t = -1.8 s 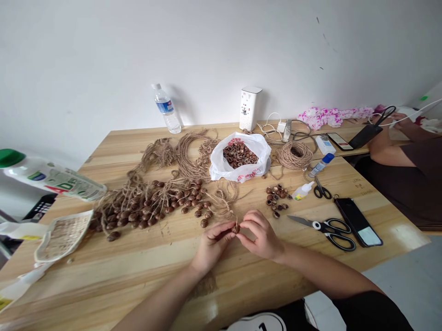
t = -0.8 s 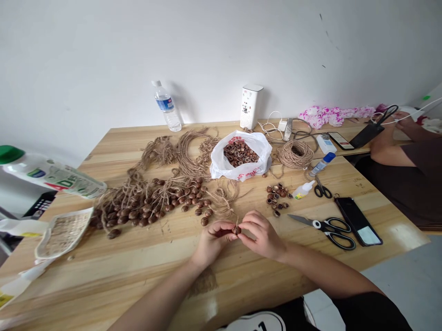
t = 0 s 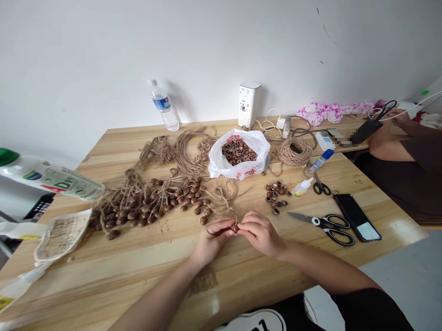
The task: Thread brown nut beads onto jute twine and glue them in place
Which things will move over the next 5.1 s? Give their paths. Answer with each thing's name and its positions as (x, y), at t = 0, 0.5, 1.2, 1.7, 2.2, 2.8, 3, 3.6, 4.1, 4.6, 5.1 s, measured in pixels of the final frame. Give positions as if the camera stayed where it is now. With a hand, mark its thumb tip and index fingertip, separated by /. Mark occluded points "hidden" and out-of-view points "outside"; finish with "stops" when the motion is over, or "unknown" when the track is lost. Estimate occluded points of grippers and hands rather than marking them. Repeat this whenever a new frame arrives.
brown nut bead on jute twine: (235, 228) (233, 229) (227, 221) (226, 218) (231, 227) (227, 221) (224, 219) (223, 217) (222, 216) (222, 217) (225, 220)
left hand: (234, 233)/(236, 224) (235, 235)/(239, 226) (230, 226)/(231, 220) (230, 223)/(231, 219) (232, 233)/(238, 229) (225, 222)/(230, 223) (223, 221)/(228, 224) (221, 218)/(228, 221) (220, 217)/(227, 221) (221, 217)/(228, 221) (223, 221)/(229, 224)
right hand: (239, 231)/(237, 231) (235, 233)/(239, 231) (233, 252)/(243, 247) (205, 329)/(208, 300) outside/(182, 319) (191, 326)/(187, 323) (196, 324)/(190, 320) (193, 321)/(187, 320) (191, 315)/(189, 316) stops

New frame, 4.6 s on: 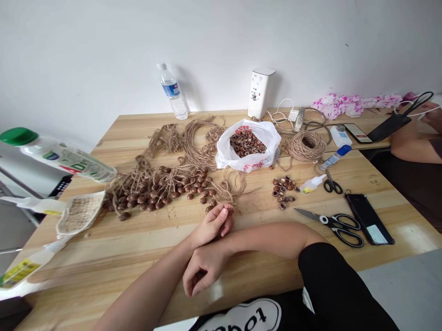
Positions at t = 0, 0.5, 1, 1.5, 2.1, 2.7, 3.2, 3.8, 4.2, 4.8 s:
left hand: (227, 208)/(234, 213) (229, 213)/(235, 216) (229, 209)/(236, 213) (226, 206)/(234, 210) (231, 216)/(234, 207) stops
right hand: (194, 296)/(193, 297) (194, 297)/(193, 298) (194, 297)/(193, 298) (195, 297)/(193, 296) (229, 234)/(231, 239) stops

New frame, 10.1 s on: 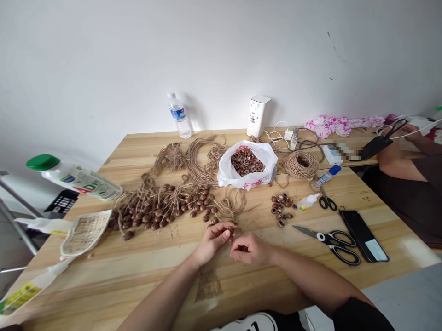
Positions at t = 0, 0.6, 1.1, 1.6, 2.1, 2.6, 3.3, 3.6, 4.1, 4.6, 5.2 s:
brown nut bead on jute twine: (231, 229) (232, 229) (231, 228) (231, 229) (232, 229) (223, 242) (206, 227) (200, 221) stops
small bundle of jute twine strands: (233, 200) (233, 200) (233, 200) (233, 200) (233, 200) (226, 212) (239, 212) stops
left hand: (231, 232)/(235, 229) (230, 232)/(235, 228) (230, 232)/(235, 228) (231, 232)/(235, 228) (231, 233)/(234, 229) (228, 244)/(229, 247) (196, 225)/(203, 216) (228, 237)/(239, 224) (242, 247)/(245, 227) (240, 243)/(243, 228) (245, 247)/(246, 225)
right hand: (232, 255)/(232, 259) (232, 255)/(233, 258) (231, 255)/(233, 258) (231, 255)/(233, 259) (234, 261)/(235, 263) (230, 208)/(226, 209) (253, 218)/(247, 207) (253, 227)/(252, 228) (259, 223)/(254, 226) (252, 223)/(250, 229) (253, 218)/(255, 228)

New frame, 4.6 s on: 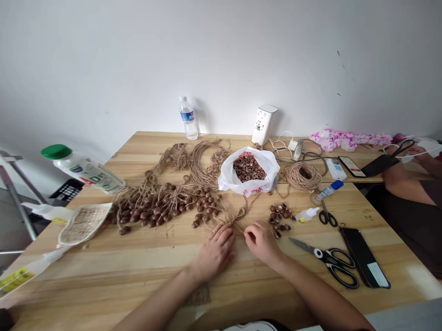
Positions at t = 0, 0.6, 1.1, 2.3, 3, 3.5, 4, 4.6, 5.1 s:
right hand: (248, 231)/(246, 237) (249, 226)/(251, 237) (248, 231)/(251, 240) (242, 240)/(240, 236) (250, 225)/(246, 216) (253, 230)/(256, 230) (244, 222)/(243, 223) (241, 218)/(241, 220) (245, 219)/(245, 218)

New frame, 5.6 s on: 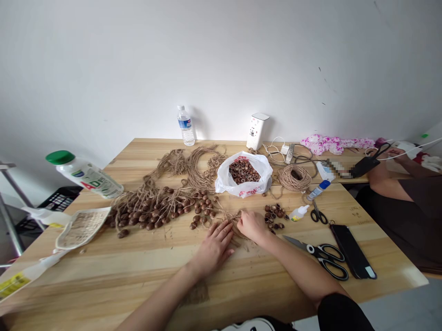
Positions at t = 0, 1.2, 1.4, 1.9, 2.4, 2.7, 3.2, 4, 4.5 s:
left hand: (233, 250)/(237, 233) (242, 248)/(243, 246) (237, 245)/(237, 246) (239, 244)/(235, 248) (236, 237)/(239, 241) (241, 247)/(240, 240) (235, 231)/(236, 233) (235, 238)/(236, 225) (237, 243)/(240, 225)
right hand: (242, 220)/(244, 219) (243, 240)/(248, 246) (241, 240)/(246, 246) (239, 244)/(247, 249) (240, 238)/(244, 248) (242, 233)/(242, 243) (244, 226)/(240, 232) (250, 228)/(244, 230) (253, 228)/(249, 236)

